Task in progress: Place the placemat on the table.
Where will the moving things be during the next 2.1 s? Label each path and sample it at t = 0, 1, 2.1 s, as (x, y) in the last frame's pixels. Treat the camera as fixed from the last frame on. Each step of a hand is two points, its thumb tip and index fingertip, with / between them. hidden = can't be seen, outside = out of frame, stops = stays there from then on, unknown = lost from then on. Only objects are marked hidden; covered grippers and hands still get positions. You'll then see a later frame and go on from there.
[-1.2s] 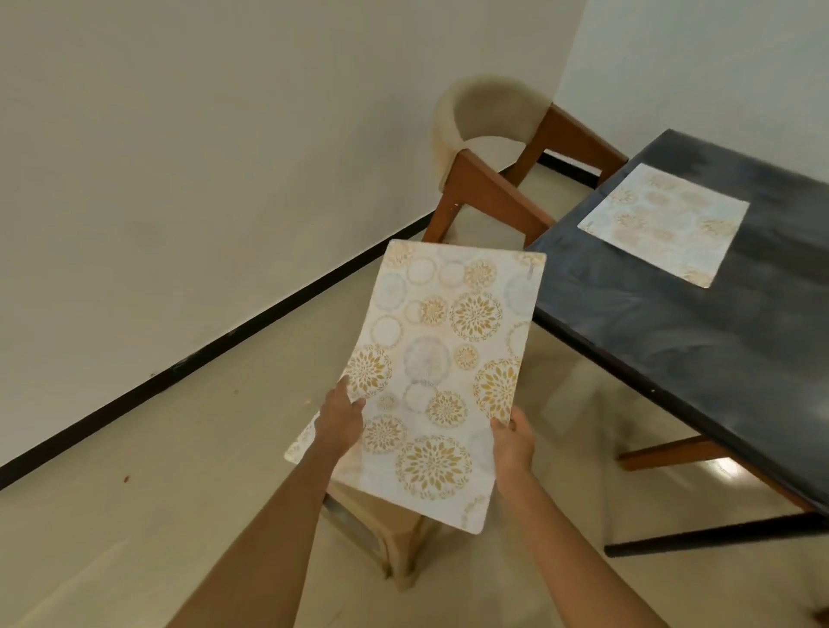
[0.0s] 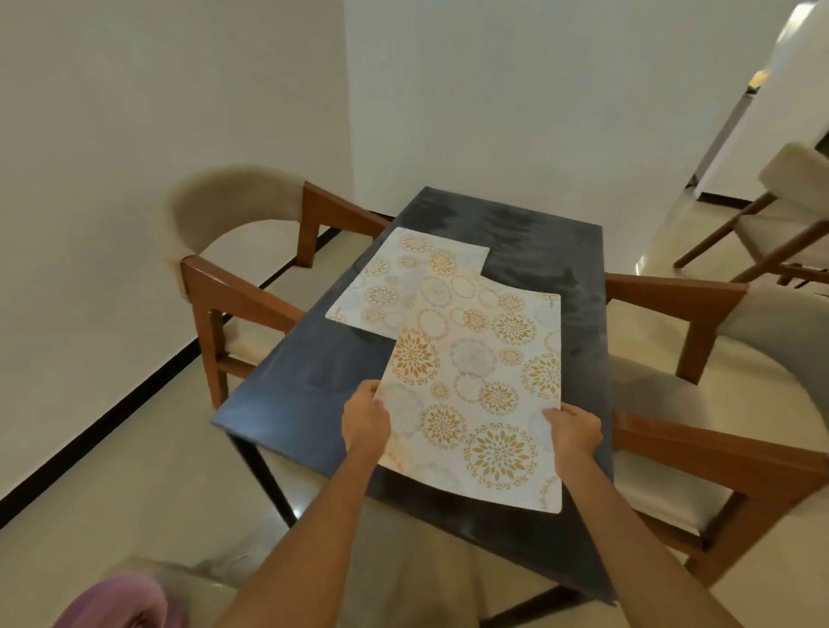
white placemat with gold floral circles: (474, 375) (533, 313) (534, 313)
left hand: (370, 400)/(382, 388) (457, 326)/(458, 321) (461, 325)/(460, 319)
right hand: (548, 413)/(545, 407) (597, 361)/(591, 353) (595, 353)/(597, 358)

